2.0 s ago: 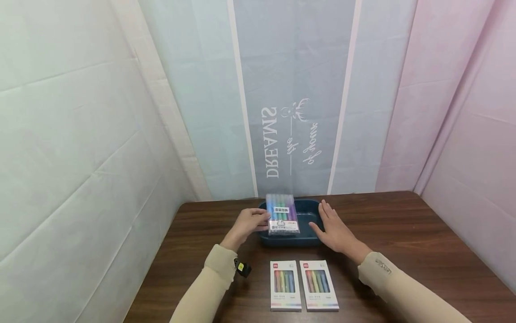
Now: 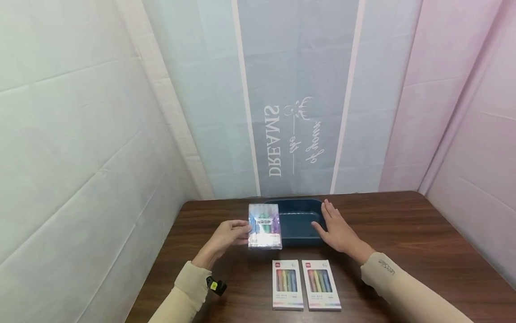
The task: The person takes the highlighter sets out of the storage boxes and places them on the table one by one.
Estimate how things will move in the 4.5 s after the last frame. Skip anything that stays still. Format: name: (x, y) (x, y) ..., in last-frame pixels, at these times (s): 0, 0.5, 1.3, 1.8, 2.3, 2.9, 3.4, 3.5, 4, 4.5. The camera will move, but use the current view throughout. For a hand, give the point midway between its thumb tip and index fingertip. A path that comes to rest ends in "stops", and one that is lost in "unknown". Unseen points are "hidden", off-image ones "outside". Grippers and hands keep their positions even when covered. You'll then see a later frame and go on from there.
clear plastic pack of highlighters: (264, 225) (261, 232) (253, 242) (250, 247) (246, 254) (246, 263) (248, 269) (248, 270) (250, 275) (250, 277)
left hand: (253, 228) (249, 235) (241, 244) (238, 249) (234, 256) (234, 265) (236, 271) (236, 272) (238, 277) (238, 279)

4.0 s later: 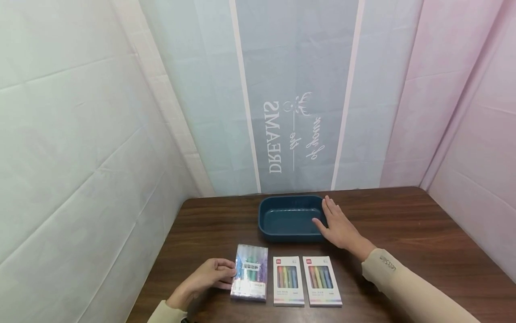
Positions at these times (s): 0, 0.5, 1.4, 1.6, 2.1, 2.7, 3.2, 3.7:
left hand: (239, 274) (239, 276) (239, 282) (239, 283) (238, 284) (237, 285) (235, 281) (232, 267)

